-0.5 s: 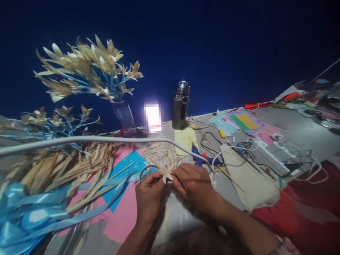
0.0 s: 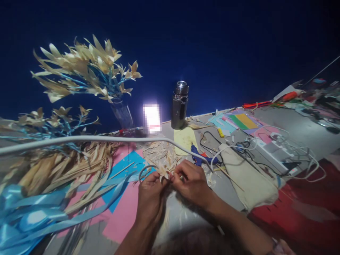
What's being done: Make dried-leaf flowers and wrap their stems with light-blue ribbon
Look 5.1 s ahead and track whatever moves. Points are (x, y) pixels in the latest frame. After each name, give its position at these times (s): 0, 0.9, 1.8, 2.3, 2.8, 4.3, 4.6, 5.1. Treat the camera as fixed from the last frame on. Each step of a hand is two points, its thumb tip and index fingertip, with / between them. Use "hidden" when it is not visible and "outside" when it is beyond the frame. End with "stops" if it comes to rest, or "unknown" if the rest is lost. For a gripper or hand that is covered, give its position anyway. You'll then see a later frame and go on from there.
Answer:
small dried-leaf flower: (164, 173) (169, 176) (163, 172) (165, 175) (164, 173) (162, 174) (163, 174) (173, 182)
right hand: (175, 171)/(177, 179) (176, 178)/(176, 181) (176, 176)/(176, 184) (177, 175)/(176, 182) (176, 176)/(175, 181) (180, 171)/(180, 176) (183, 171)/(184, 178) (180, 175)/(184, 181)

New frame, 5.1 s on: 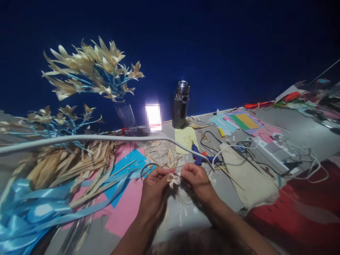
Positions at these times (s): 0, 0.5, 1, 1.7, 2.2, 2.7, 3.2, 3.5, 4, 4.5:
small dried-leaf flower: (173, 179) (162, 175) (146, 181) (149, 168) stops
small piece of white tape: (179, 172) (177, 171) (176, 174) (168, 180) (172, 178) (170, 175) (172, 178) (170, 177) hidden hidden
left hand: (175, 175)/(170, 174) (171, 173)/(165, 174) (153, 180)/(148, 179) (168, 180)/(165, 180) (174, 179)/(170, 185) (173, 177)/(171, 180) (170, 176)/(172, 181) (168, 176)/(170, 182) (168, 179)/(174, 178) (168, 177)/(170, 176)
right hand: (180, 172)/(184, 178) (178, 170)/(182, 177) (176, 172)/(180, 178) (166, 178)/(172, 184) (175, 176)/(174, 179) (172, 171)/(172, 177) (173, 175)/(169, 180) (172, 175)/(169, 177) (173, 175)/(170, 178) (175, 174)/(169, 175)

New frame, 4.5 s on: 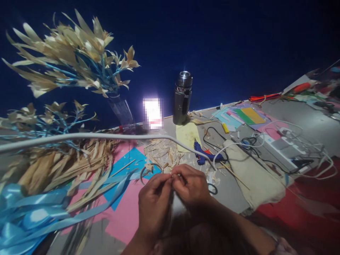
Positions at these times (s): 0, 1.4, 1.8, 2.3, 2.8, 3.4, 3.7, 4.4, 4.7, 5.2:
small dried-leaf flower: (149, 168) (149, 168) (149, 168) (149, 168) (149, 168) (150, 168) (148, 172) (173, 201) (177, 194) (177, 195)
small piece of white tape: hidden (171, 182) (175, 183) (177, 177) (177, 176) (185, 174) (182, 174) hidden hidden hidden
left hand: (170, 180)/(173, 179) (172, 180)/(169, 188) (172, 185)/(168, 192) (170, 190)/(167, 198) (161, 199)/(160, 204) (149, 171)/(152, 173) (144, 172)/(140, 174) (170, 197)/(165, 197) (174, 196)/(167, 193) (173, 199)/(168, 190)
right hand: (178, 176)/(172, 177) (176, 184)/(172, 184) (175, 177)/(175, 181) (182, 173)/(184, 177) (182, 173)/(183, 177) (187, 172)/(188, 177) (184, 173)/(185, 178) (177, 179)/(176, 179) (176, 187)/(178, 186) (179, 193)/(180, 191)

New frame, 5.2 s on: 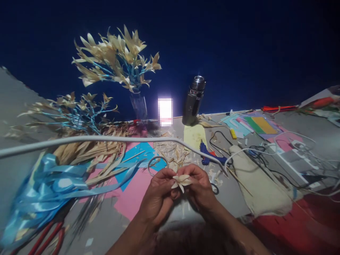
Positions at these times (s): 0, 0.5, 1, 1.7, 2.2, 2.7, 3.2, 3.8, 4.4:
small dried-leaf flower: (182, 181) (177, 174) (181, 176) (177, 174) (171, 180) (171, 178) (172, 178) (173, 178) (169, 181)
left hand: (178, 181)/(173, 176) (174, 175)/(169, 170) (178, 177)/(172, 171) (173, 175)/(172, 172) (166, 168)/(165, 173) (170, 169)/(167, 176) (170, 172)/(167, 176) (167, 174)/(168, 176) (166, 171)/(161, 173)
right hand: (183, 179)/(184, 180) (178, 178)/(180, 179) (177, 179)/(178, 181) (176, 179)/(178, 179) (176, 177)/(177, 180) (176, 177)/(174, 181) (178, 177)/(174, 180) (178, 178)/(176, 184) (179, 179)/(172, 182)

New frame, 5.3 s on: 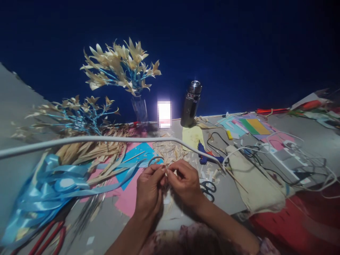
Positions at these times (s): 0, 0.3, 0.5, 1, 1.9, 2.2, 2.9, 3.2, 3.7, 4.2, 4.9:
small dried-leaf flower: (165, 172) (167, 174) (170, 173) (172, 170) (174, 169) (179, 166) (174, 180) (177, 179) (174, 173) (163, 173) (175, 172)
left hand: (168, 167)/(162, 170) (167, 169)/(165, 171) (168, 172)/(167, 172) (173, 177)/(171, 176) (169, 175)/(168, 178) (174, 179)/(178, 175) (168, 177)/(168, 178) (170, 177)/(168, 179) (165, 174)/(171, 171) (159, 171)/(157, 174) (185, 174)/(177, 177)
right hand: (169, 169)/(168, 176) (173, 169)/(168, 175) (175, 169)/(171, 175) (175, 175)/(174, 181) (175, 175)/(174, 181) (184, 171)/(181, 180) (176, 179)/(172, 185) (176, 180)/(172, 186) (178, 191)/(177, 193) (170, 202)/(162, 192) (191, 190)/(185, 188)

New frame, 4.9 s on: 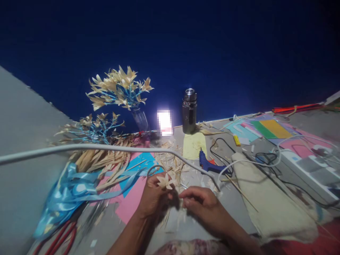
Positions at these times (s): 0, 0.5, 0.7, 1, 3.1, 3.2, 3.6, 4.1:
small dried-leaf flower: (165, 183) (174, 191) (172, 195) (167, 188) hidden hidden hidden (109, 196)
left hand: (174, 186)/(168, 188) (181, 197)/(177, 201) (174, 199)/(171, 205) (170, 203)/(169, 189) unknown
right hand: (183, 203)/(178, 200) (194, 192)/(193, 203) (181, 188)/(181, 196) (168, 183)/(171, 189) (160, 186)/(160, 187) (165, 182)/(165, 188) (195, 185)/(196, 192) (184, 196)/(184, 199)

